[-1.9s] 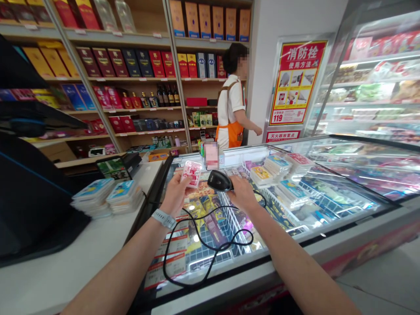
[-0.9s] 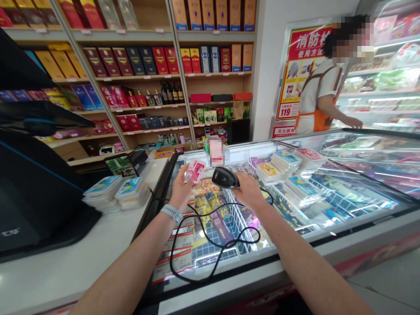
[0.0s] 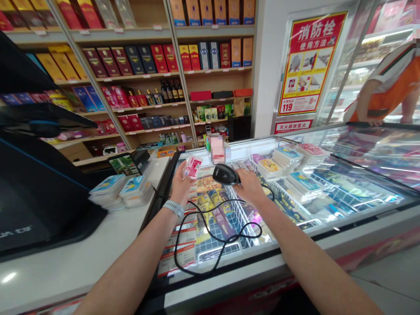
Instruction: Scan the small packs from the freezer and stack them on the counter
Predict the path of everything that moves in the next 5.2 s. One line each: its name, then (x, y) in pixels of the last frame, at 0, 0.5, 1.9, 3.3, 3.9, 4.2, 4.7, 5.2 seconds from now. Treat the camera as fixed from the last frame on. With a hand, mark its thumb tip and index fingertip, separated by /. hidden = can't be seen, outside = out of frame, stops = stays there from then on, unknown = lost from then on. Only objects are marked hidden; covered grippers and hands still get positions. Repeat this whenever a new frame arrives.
small clear pack with red label: (192, 168) (192, 168) (192, 168) (129, 181) stops
left hand: (194, 175)/(187, 162) (195, 175)/(188, 162) (194, 175)/(187, 163) (130, 187)/(139, 175) (132, 195)/(142, 183) (135, 193)/(143, 182) (149, 193)/(152, 181) (173, 193)/(176, 181)

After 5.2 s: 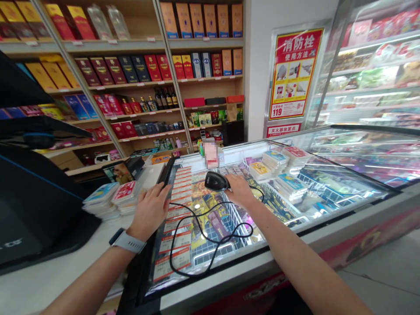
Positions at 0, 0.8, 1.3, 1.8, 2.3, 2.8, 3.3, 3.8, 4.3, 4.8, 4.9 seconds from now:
small clear pack with blue label: (291, 182) (291, 182) (291, 182) hidden hidden hidden hidden hidden (291, 186) (251, 194) (246, 195)
left hand: (167, 198)/(171, 186) (237, 202)/(245, 191) (289, 204)/(293, 187) (306, 197)/(307, 177) (308, 200)/(304, 180) (302, 191)/(301, 187) (305, 194)/(303, 191) (309, 193)/(308, 191) (295, 199)/(303, 193) (247, 197)/(246, 190) (244, 197)/(241, 191)

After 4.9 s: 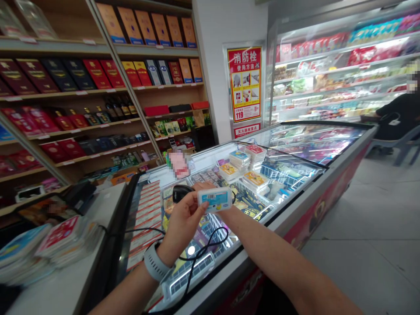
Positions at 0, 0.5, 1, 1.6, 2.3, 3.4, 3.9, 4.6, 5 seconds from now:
black corded barcode scanner: (182, 193) (187, 193) (188, 188) (189, 187) (189, 188) (191, 184) (188, 188) stops
small clear pack with blue label: (215, 199) (206, 212) (178, 215) (174, 212) (169, 212) (163, 198) (154, 191) (150, 190) (148, 189)
left hand: (210, 204)/(208, 197) (202, 216)/(199, 205) (181, 208)/(185, 202) (171, 216)/(175, 207) (160, 221)/(162, 215) (159, 210)/(157, 191) (154, 205)/(147, 186) (153, 202)/(143, 185) (150, 202)/(139, 185)
right hand: (191, 199)/(193, 193) (193, 197)/(193, 190) (199, 194)/(195, 188) (199, 193)/(195, 186) (199, 193)/(195, 187) (200, 191)/(196, 183) (198, 194)/(194, 186) stops

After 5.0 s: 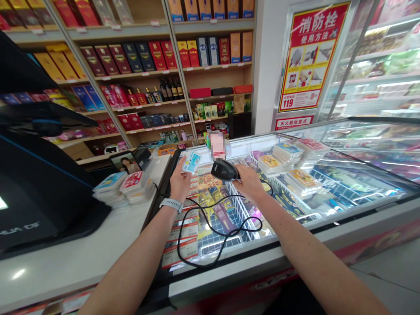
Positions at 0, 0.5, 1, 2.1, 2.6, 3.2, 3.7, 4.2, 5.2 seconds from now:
small clear pack with blue label: (192, 163) (194, 163) (193, 162) (192, 163) (185, 161) (138, 163) (103, 174) (108, 179) (106, 180)
left hand: (192, 175)/(185, 157) (194, 174)/(187, 158) (194, 175)/(187, 158) (193, 175)/(186, 158) (189, 171)/(178, 157) (136, 173)/(122, 156) (90, 183)/(94, 171) (94, 191)/(107, 180) (135, 191)/(142, 175)

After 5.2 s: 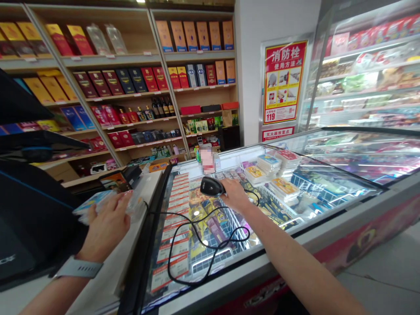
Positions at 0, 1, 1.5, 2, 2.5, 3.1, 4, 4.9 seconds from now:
small clear pack with yellow label: (285, 186) (285, 186) (285, 186) (285, 186) (289, 189) (289, 188) (288, 184) (246, 213)
left hand: (125, 211)/(132, 194) (241, 199)/(244, 183) (282, 203)/(280, 184) (292, 202)/(287, 182) (284, 193)/(285, 193) (289, 193)/(289, 191) (283, 182)/(281, 184) (244, 222)/(243, 211)

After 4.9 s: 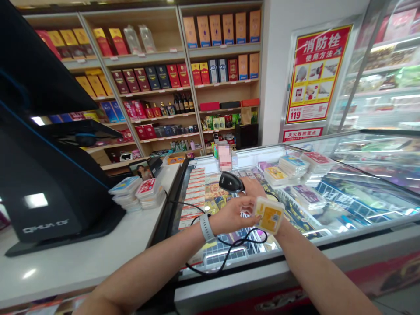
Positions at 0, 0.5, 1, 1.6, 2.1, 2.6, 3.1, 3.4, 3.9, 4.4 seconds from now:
small clear pack with yellow label: (268, 215) (229, 202) (219, 196) (220, 202) (216, 194) (217, 192) (213, 189) (214, 190) (209, 185) (199, 175)
left hand: (264, 224)/(264, 213) (226, 202)/(231, 192) (215, 198)/(217, 189) (212, 206)/(214, 198) (208, 201)/(207, 202) (210, 197)/(208, 199) (206, 195)/(206, 189) (205, 196)/(209, 182) (203, 194)/(202, 179) (198, 185)/(190, 171)

